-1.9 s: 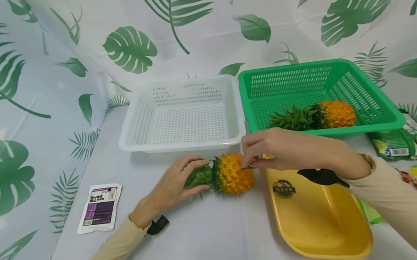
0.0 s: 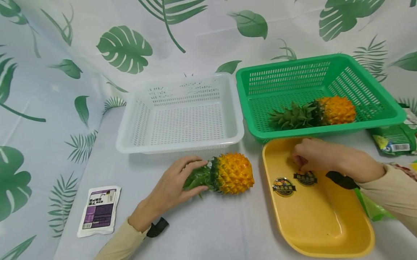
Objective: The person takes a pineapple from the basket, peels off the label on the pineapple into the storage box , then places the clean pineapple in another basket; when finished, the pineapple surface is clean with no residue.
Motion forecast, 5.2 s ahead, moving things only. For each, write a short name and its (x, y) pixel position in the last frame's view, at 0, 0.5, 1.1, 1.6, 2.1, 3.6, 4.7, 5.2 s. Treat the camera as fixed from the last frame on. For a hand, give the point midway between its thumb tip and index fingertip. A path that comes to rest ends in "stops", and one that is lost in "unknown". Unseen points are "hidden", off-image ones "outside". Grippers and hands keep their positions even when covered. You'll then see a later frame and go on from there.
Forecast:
pineapple with green crown: (223, 174) (224, 174) (222, 176) (221, 178) (221, 177) (264, 165) (317, 74) (317, 77)
right hand: (306, 170) (301, 168) (255, 178) (234, 177) (234, 176) (285, 168) (332, 76) (338, 80)

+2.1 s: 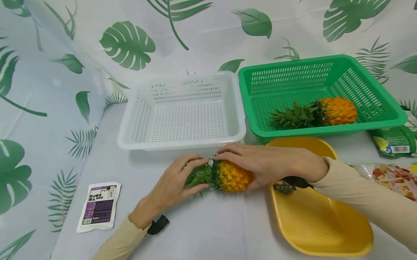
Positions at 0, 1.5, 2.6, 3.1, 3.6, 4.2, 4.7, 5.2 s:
pineapple with green crown: (223, 176) (267, 164) (320, 75) (320, 77) (313, 82) (309, 82) (302, 90) (302, 89)
left hand: (215, 174) (197, 149) (273, 133) (273, 121) stops
right hand: (236, 175) (288, 167) (335, 77) (340, 81) (332, 84) (326, 84) (322, 85) (320, 86)

